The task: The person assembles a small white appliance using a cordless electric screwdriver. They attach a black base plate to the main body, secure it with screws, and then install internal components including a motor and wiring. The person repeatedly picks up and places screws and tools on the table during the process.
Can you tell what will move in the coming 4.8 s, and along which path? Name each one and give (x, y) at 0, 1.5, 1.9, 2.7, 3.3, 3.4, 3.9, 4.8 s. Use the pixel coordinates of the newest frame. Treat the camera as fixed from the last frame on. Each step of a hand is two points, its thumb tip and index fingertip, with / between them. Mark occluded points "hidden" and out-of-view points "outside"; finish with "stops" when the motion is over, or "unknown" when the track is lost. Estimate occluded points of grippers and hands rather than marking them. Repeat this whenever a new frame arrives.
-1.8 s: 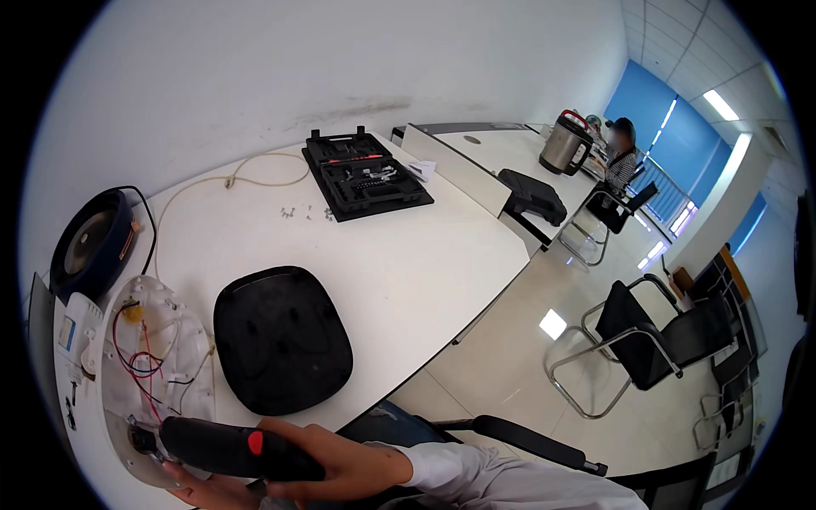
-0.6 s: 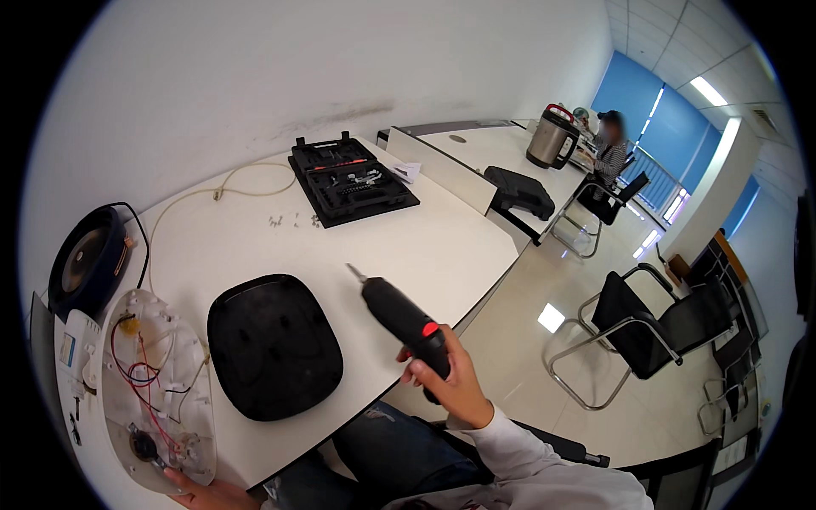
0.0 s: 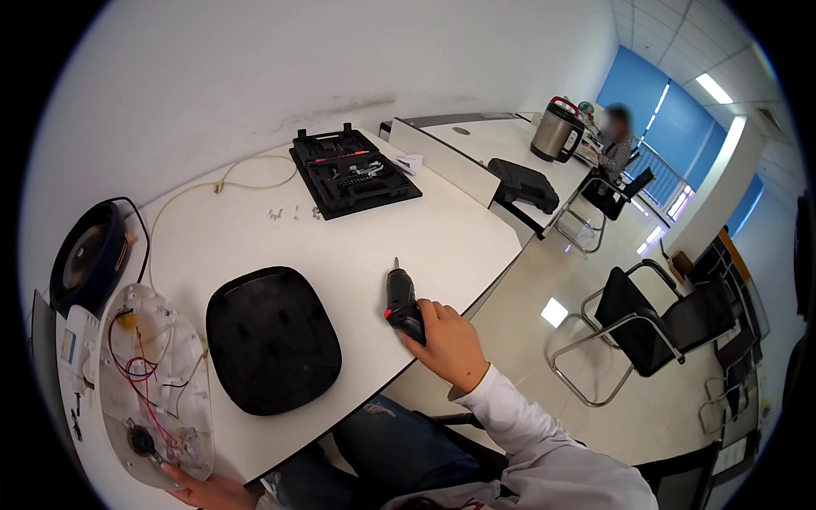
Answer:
black cordless electric screwdriver: (402, 301) (390, 284) stops
white fan body with motor and wiring: (153, 380) (158, 376) (163, 367) (146, 370) (148, 372) (151, 376) stops
small silver screw: hidden hidden hidden (140, 406) (301, 300) (378, 254) (338, 237) (332, 236)
left hand: (161, 465)/(149, 450) (165, 460)/(153, 450) (180, 444)/(164, 439) (176, 446)/(164, 437) (160, 461)/(157, 451) (158, 465)/(152, 451) (158, 469)/(147, 455) (164, 474)/(152, 457)
right hand: (408, 335)/(423, 307) (390, 320)/(408, 279) (294, 362)/(280, 343) (152, 408)/(142, 398) (313, 306)/(315, 293) (381, 262)/(388, 250) (344, 234)/(347, 231) (343, 241)/(338, 237)

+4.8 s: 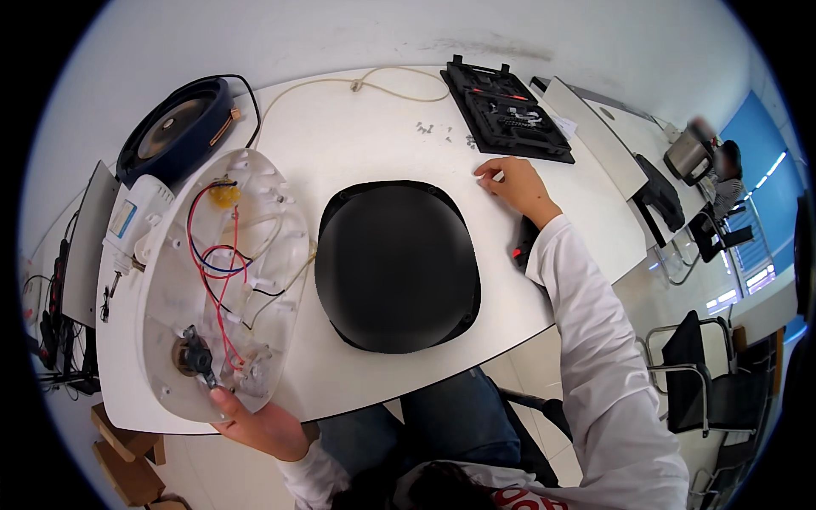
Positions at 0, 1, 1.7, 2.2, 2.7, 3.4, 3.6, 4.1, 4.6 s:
white fan body with motor and wiring: (224, 278) (200, 291) (197, 305) (227, 282) (220, 265) (219, 266) (217, 267) (203, 279) (208, 284)
dark gray plastic bracket: (196, 356) (196, 356) (196, 356) (196, 356) (196, 356) (196, 356) (196, 356) (196, 356) (192, 333)
small silver screw: (476, 175) (528, 153) (525, 156) hidden hidden hidden hidden hidden hidden
small silver screw: hidden hidden hidden hidden (240, 341) (242, 342) (242, 342) (234, 341) (373, 258)
left hand: (209, 395)/(197, 368) (193, 423)/(186, 393) (191, 420)/(185, 390) (226, 383)/(213, 364) (231, 356)/(215, 339) (234, 356)/(218, 339) (233, 357)/(218, 338) (225, 379)/(186, 356) (206, 338)/(173, 305)
right hand: (486, 183)/(482, 177) (533, 150)/(536, 146) (531, 155)/(535, 153) (576, 152)/(575, 146) (242, 355)/(236, 344) (234, 356)/(240, 341) (234, 355)/(238, 341) (222, 359)/(234, 347) (217, 362)/(229, 350)

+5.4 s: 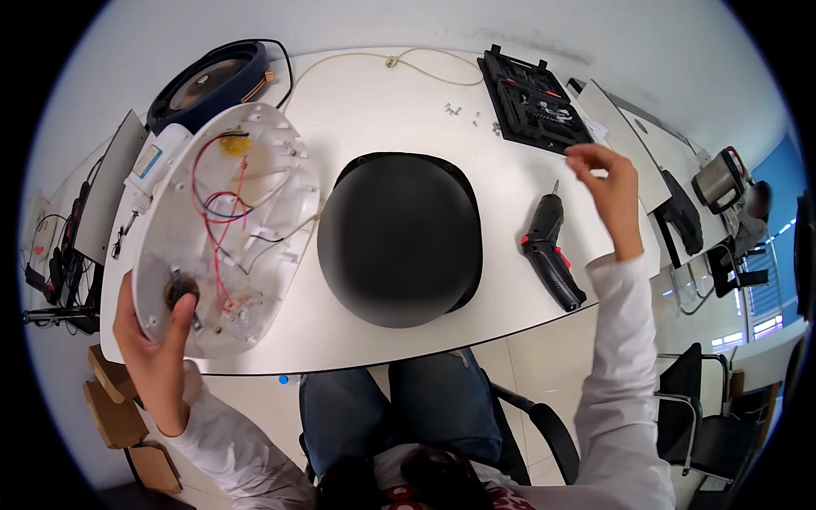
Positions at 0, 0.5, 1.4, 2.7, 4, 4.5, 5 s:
white fan body with motor and wiring: (223, 229) (201, 243) (208, 239) (204, 224) (205, 223) (203, 218) (209, 217)
dark gray plastic bracket: (185, 293) (167, 337) (181, 304) (206, 271) (240, 279) stops
left hand: (183, 301)/(157, 271) (162, 344)/(126, 325) (198, 309)/(168, 278) (195, 314)/(161, 265) (196, 301)/(160, 268) (198, 306)/(159, 270) (199, 289)/(165, 268)
right hand: (568, 161)/(568, 154) (563, 148)/(564, 144) (568, 148)/(567, 138) (203, 288)/(218, 251) (207, 285)/(225, 258) (203, 284)/(213, 262) (206, 285)/(216, 262)

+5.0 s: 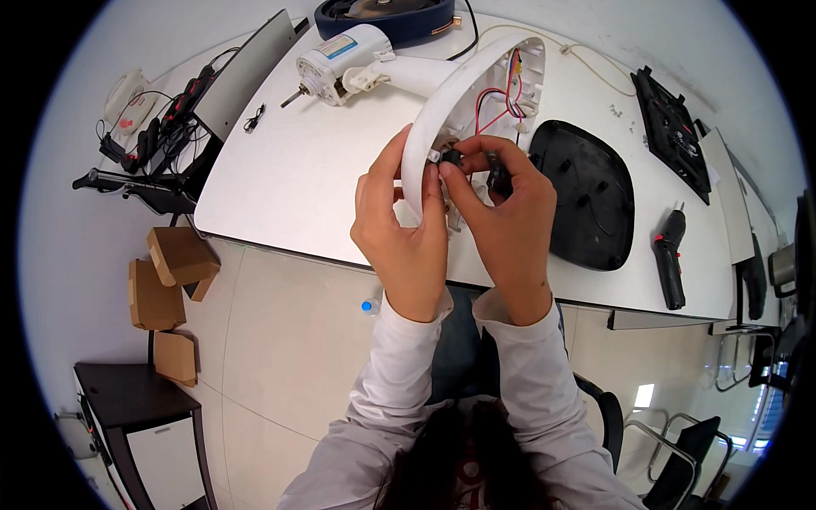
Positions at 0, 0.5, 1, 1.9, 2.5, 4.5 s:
black cordless electric screwdriver: (669, 250) (669, 250) (669, 250) (669, 250) (669, 250) (541, 309)
white fan body with motor and wiring: (469, 111) (470, 111) (471, 131) (471, 131) (471, 131) (464, 129)
dark gray plastic bracket: (498, 178) (503, 181) (554, 239) (311, 208) (298, 173) (336, 162)
small metal pin: hidden hidden (466, 240) (305, 178) (319, 181) (335, 178)
left hand: (436, 170)/(409, 135) (427, 169)/(402, 134) (443, 252)/(431, 231) (298, 188)/(296, 183) (310, 189)/(305, 182) (440, 251)/(427, 206)
right hand: (449, 169)/(467, 152) (448, 178)/(463, 156) (477, 235)/(482, 220) (321, 207)/(318, 193) (330, 158)/(324, 149) (538, 361)/(551, 302)

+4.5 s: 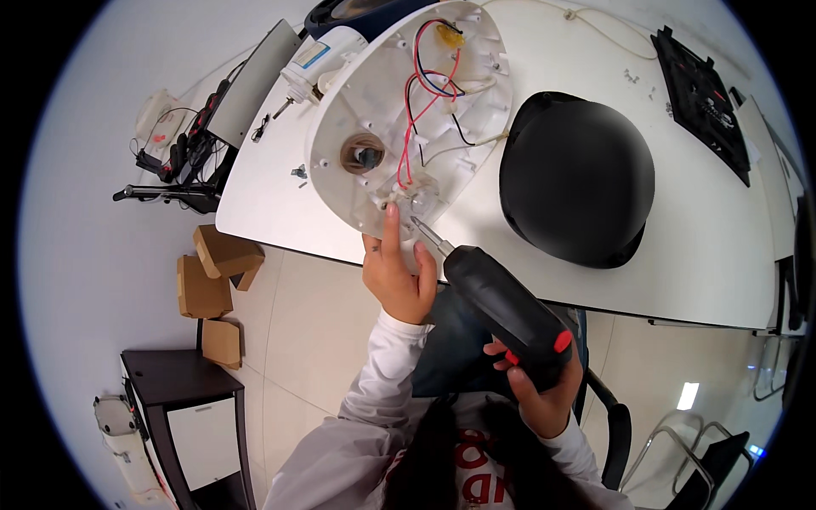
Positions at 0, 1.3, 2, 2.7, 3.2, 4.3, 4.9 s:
black cordless electric screwdriver: (513, 312) (478, 306) (484, 306) (489, 303) (491, 304) (546, 280) (512, 276)
left hand: (416, 244)/(387, 202) (437, 240)/(369, 210) (435, 240)/(370, 212) (424, 242)/(372, 213) (422, 244)/(374, 213) (417, 247)/(374, 211) (408, 246)/(351, 214)
right hand: (508, 369)/(533, 304) (472, 373)/(506, 304) (479, 370)/(509, 306) (487, 370)/(512, 305) (490, 368)/(514, 302) (541, 348)/(554, 299) (512, 327)/(521, 284)

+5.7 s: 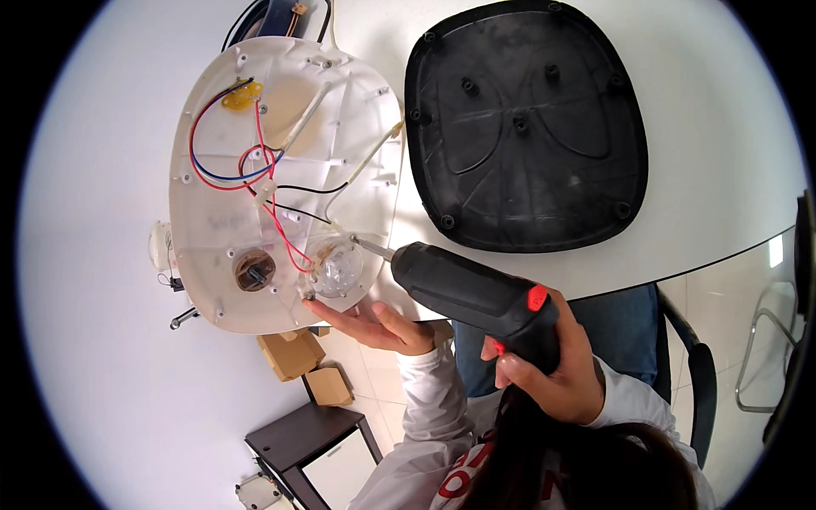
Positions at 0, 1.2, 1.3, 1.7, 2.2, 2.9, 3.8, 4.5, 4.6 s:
black cordless electric screwdriver: (482, 295) (480, 296) (480, 295) (483, 295) (486, 294) (487, 295) (492, 302) (502, 319) (558, 307)
right hand: (501, 363)/(507, 288) (499, 367)/(509, 284) (501, 366)/(508, 285) (504, 365)/(512, 286) (507, 364)/(514, 284) (509, 366)/(515, 284) (511, 374)/(520, 283) (525, 393)/(543, 292) (564, 396)/(606, 281)

